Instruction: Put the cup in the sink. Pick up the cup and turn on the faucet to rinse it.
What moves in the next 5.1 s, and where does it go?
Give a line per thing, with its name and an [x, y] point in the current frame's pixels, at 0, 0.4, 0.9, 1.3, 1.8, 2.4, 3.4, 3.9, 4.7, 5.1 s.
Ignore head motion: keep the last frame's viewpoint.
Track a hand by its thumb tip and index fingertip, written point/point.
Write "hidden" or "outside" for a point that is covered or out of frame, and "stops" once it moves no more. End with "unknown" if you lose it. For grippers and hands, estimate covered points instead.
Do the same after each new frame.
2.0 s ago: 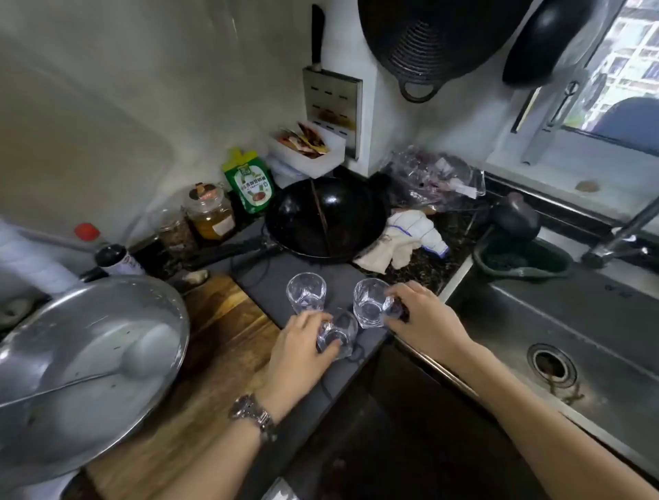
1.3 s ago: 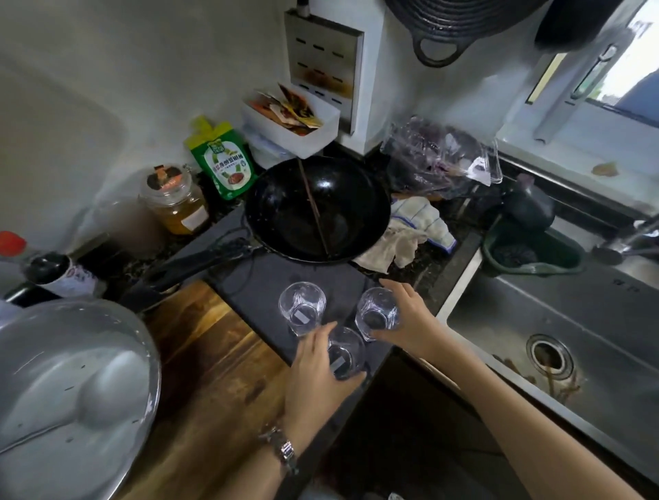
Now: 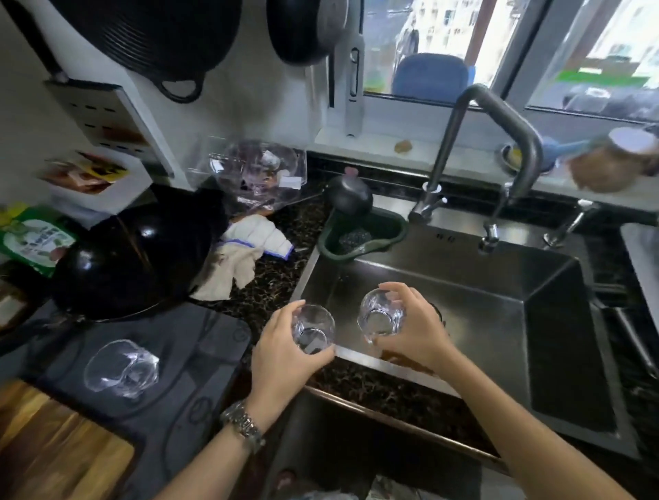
clear glass cup: [313, 329] [393, 311] [452, 311] [475, 310] stops
clear glass cup: [380, 314] [474, 321] [511, 337] [517, 342] [511, 345] stops
clear glass cup: [123, 369] [123, 369] [123, 369] [123, 369] [123, 369] [123, 369] [123, 369] [123, 369] [123, 369] [145, 355]
left hand: [336, 348]/[307, 300] [417, 334]/[397, 285] [476, 328]/[461, 295] [491, 326]/[480, 293] [488, 324]/[478, 296] [492, 325]/[484, 294] [454, 307]/[455, 297] [448, 295]/[443, 282] [235, 371]/[231, 353] [134, 365]/[116, 335]
right hand: [372, 338]/[377, 288] [459, 342]/[473, 299] [487, 343]/[520, 317] [499, 344]/[534, 328] [495, 346]/[524, 331] [490, 344]/[522, 330] [519, 333]/[528, 324] [531, 319]/[539, 307] [293, 331]/[294, 315] [182, 336]/[184, 320]

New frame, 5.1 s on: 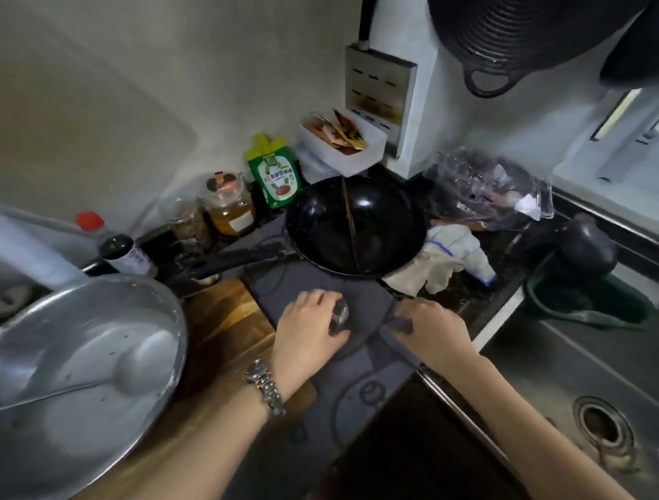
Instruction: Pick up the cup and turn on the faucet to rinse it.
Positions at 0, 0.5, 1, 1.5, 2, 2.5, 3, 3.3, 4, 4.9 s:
clear glass cup: [336, 314] [327, 307] [378, 324] [563, 399] [623, 417] [583, 367] [582, 367] [569, 372] [571, 368] [567, 367]
left hand: [351, 327]/[342, 290] [342, 331]/[322, 286] [390, 349]/[366, 300] [559, 426]/[528, 353] [612, 447]/[593, 375] [577, 398]/[569, 348] [574, 391]/[571, 351] [565, 396]/[559, 360] [568, 392]/[560, 354] [563, 391]/[557, 354]
right hand: [393, 320]/[394, 304] [383, 310]/[387, 299] [451, 340]/[451, 322] [650, 461]/[651, 438] outside [652, 437]/[647, 420] [648, 425]/[653, 410] outside outside outside

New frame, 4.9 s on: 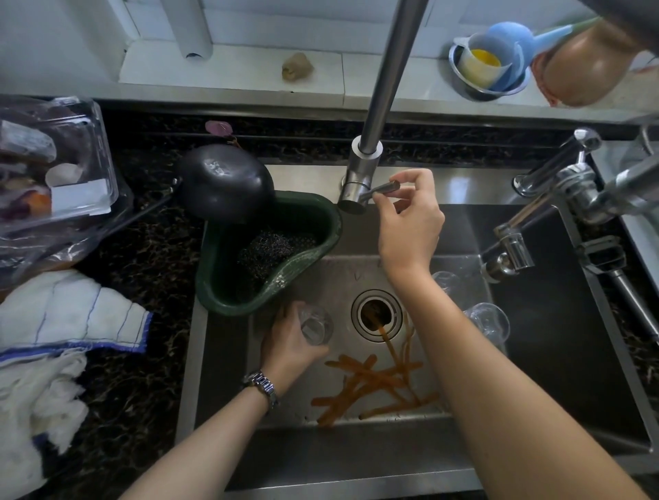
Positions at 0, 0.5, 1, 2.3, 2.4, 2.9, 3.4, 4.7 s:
clear glass cup: [314, 326] [314, 324] [317, 330] [457, 338] [462, 331] [463, 307] [454, 308] [459, 313]
left hand: [329, 347]/[306, 305] [328, 347]/[305, 304] [331, 353]/[307, 309] [486, 354]/[426, 299] [492, 346]/[427, 290] [504, 326]/[428, 273] [481, 321]/[431, 274] [485, 347]/[443, 284]
right hand: [378, 193]/[390, 183] [378, 196]/[389, 184] [384, 189]/[385, 183] [455, 382]/[465, 325] [458, 374]/[466, 317] [452, 341]/[464, 296] [442, 341]/[458, 287] [458, 347]/[449, 288]

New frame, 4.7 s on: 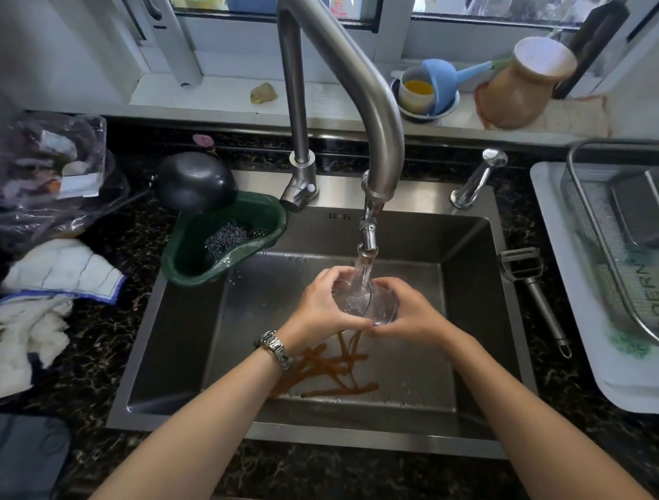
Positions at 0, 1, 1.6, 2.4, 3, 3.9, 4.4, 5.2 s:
left hand: [375, 327]/[357, 275] [361, 313]/[344, 275] [370, 318]/[351, 269] [362, 301]/[349, 273] [348, 298]/[341, 278] [348, 312]/[342, 272] [353, 296]/[342, 277] [351, 311]/[346, 269]

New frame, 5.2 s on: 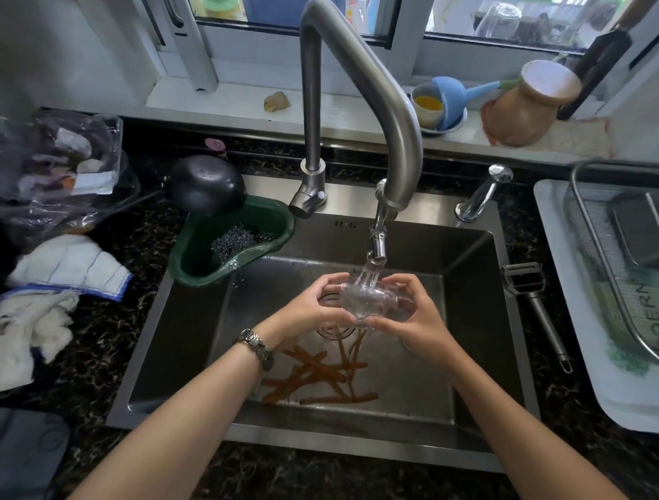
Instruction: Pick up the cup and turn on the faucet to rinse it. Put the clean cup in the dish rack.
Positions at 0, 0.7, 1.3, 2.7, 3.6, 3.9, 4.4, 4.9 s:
clear glass cup: [373, 302] [367, 310] [387, 330] [470, 362] outside outside outside outside
left hand: [356, 318]/[351, 276] [359, 315]/[347, 280] [351, 346]/[346, 296] [383, 376]/[381, 355] [493, 349]/[491, 334] [482, 347]/[478, 332] [474, 343]/[472, 329] [439, 347]/[435, 330]
right hand: [367, 322]/[379, 283] [369, 319]/[375, 285] [385, 341]/[400, 305] [447, 381]/[461, 335] outside outside [651, 329]/outside [573, 315]/[584, 276]

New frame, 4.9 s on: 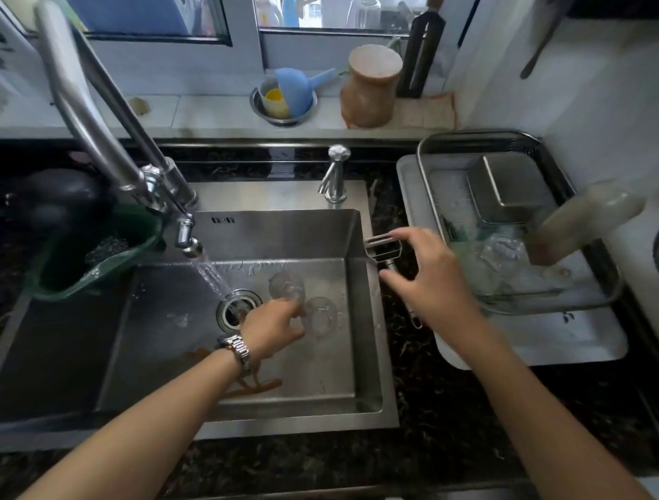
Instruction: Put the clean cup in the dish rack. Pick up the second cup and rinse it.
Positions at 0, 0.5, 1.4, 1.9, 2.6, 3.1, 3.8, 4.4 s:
clear glass cup: [319, 316] [319, 316] [321, 321] [301, 316] [251, 321] [252, 299] [256, 291] [256, 298]
left hand: [304, 324]/[306, 309] [316, 326]/[312, 289] [321, 336]/[319, 296] [307, 336]/[292, 291] [243, 339]/[215, 299] [231, 312]/[212, 276] [219, 313]/[221, 269] [218, 295]/[221, 277]
right hand: [380, 273]/[387, 236] [312, 354]/[327, 318] [316, 356]/[336, 323] [307, 355]/[327, 313] [218, 354]/[239, 308] [217, 326]/[238, 290] [229, 320]/[243, 277] [232, 315]/[247, 279]

